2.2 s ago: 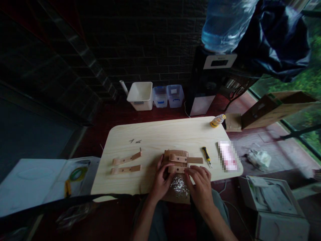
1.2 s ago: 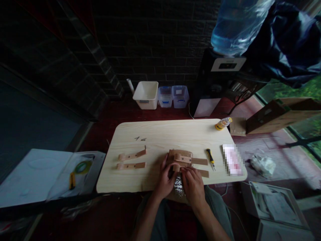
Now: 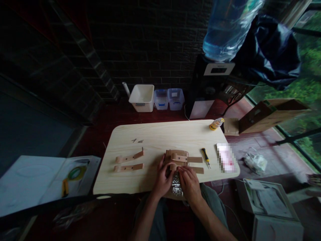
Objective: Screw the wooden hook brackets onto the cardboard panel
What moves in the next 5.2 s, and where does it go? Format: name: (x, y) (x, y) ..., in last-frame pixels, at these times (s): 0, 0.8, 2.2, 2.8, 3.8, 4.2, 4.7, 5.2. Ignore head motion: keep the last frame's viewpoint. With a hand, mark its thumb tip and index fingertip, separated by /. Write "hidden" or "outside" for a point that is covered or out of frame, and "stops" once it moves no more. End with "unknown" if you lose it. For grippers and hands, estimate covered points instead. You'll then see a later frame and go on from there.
yellow and black screwdriver: (206, 157) (206, 157) (206, 157) (224, 148) (184, 168) (185, 170) (181, 169) (177, 170)
left hand: (174, 170)/(174, 164) (174, 172)/(173, 166) (180, 177)/(180, 172) (180, 177)/(180, 173) (178, 181)/(179, 175) stops
right hand: (181, 175)/(176, 170) (201, 177)/(202, 170) unknown

